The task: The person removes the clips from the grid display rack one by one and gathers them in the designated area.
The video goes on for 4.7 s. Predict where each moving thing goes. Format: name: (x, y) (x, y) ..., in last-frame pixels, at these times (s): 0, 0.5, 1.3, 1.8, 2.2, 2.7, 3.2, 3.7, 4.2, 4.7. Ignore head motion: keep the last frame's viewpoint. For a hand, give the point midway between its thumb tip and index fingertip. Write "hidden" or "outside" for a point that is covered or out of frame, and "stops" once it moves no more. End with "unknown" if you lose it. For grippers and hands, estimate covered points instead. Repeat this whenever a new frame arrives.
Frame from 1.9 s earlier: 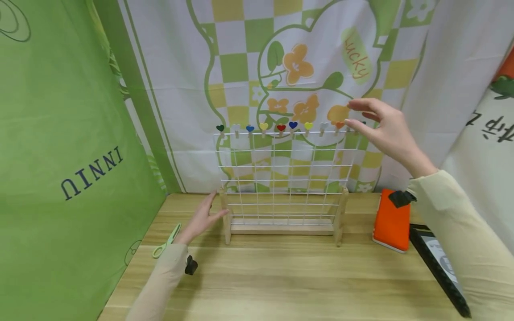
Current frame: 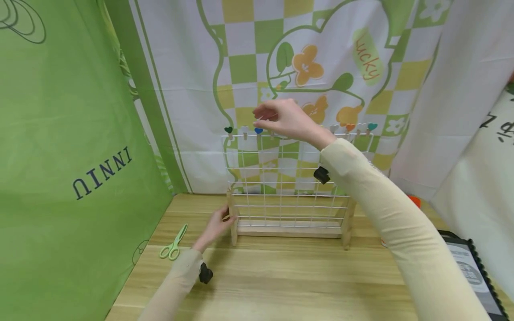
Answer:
dark green heart clip: (229, 131) (229, 131) (229, 132) (231, 131) (231, 130) (232, 123) (245, 135) (252, 176) (254, 218) (253, 248)
right hand: (258, 121) (239, 125) (232, 130) (233, 129) (234, 128) (236, 121) (249, 133) (256, 174) (257, 214) (256, 244)

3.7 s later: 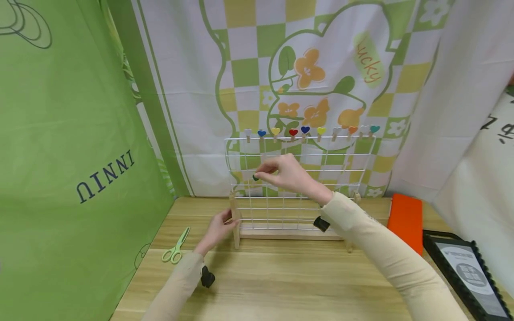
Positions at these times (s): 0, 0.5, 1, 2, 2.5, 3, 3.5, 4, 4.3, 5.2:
dark green heart clip: (255, 178) (257, 220) (256, 250) (255, 258) stops
right hand: (259, 176) (260, 217) (259, 246) (258, 252) (258, 252) (259, 224) (253, 153) (251, 126) (250, 131) (252, 125)

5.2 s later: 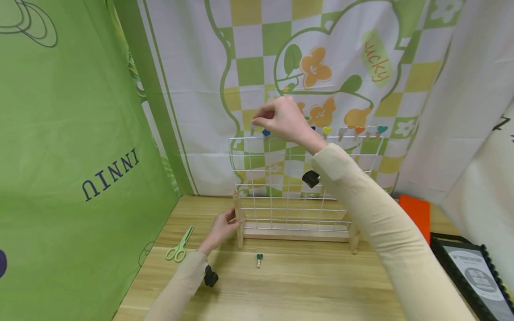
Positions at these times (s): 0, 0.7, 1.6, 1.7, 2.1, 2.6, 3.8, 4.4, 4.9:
white heart clip: (253, 128) (265, 167) (266, 246) (268, 252) (268, 258) stops
right hand: (257, 124) (269, 165) (270, 243) (271, 247) (270, 252) (270, 253) (269, 197) (271, 128) (267, 133)

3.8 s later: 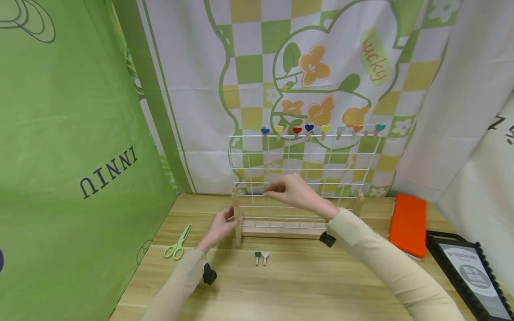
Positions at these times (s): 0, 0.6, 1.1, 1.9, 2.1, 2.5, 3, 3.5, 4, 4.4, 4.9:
blue heart clip: (265, 133) (265, 133) (265, 134) (263, 135) (264, 151) (267, 205) (271, 246) (274, 257) stops
right hand: (268, 195) (270, 126) (266, 131) (266, 132) (268, 149) (269, 201) (273, 242) (276, 251) (275, 251) (276, 252) (277, 198)

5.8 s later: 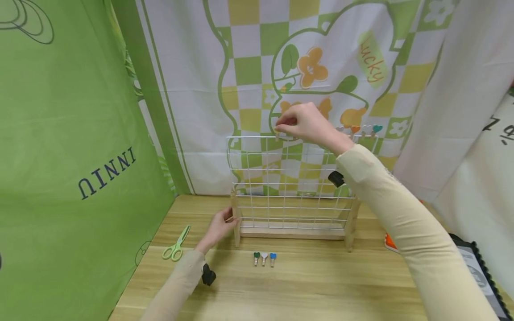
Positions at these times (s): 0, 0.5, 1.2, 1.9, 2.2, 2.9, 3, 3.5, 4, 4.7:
pale yellow heart clip: (277, 133) (277, 133) (281, 146) (281, 235) (282, 255) stops
right hand: (280, 130) (279, 129) (285, 144) (283, 231) (284, 248) (283, 251) (282, 251) (284, 241) (293, 158) (297, 132)

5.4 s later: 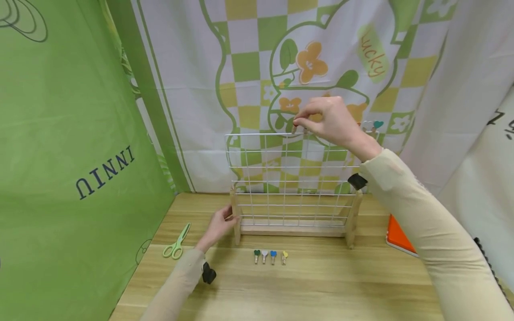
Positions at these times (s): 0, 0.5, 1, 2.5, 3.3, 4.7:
red heart clip: (295, 127) (297, 172) (295, 244) (290, 255) stops
right hand: (298, 124) (299, 172) (296, 239) (294, 249) (306, 153) (310, 118)

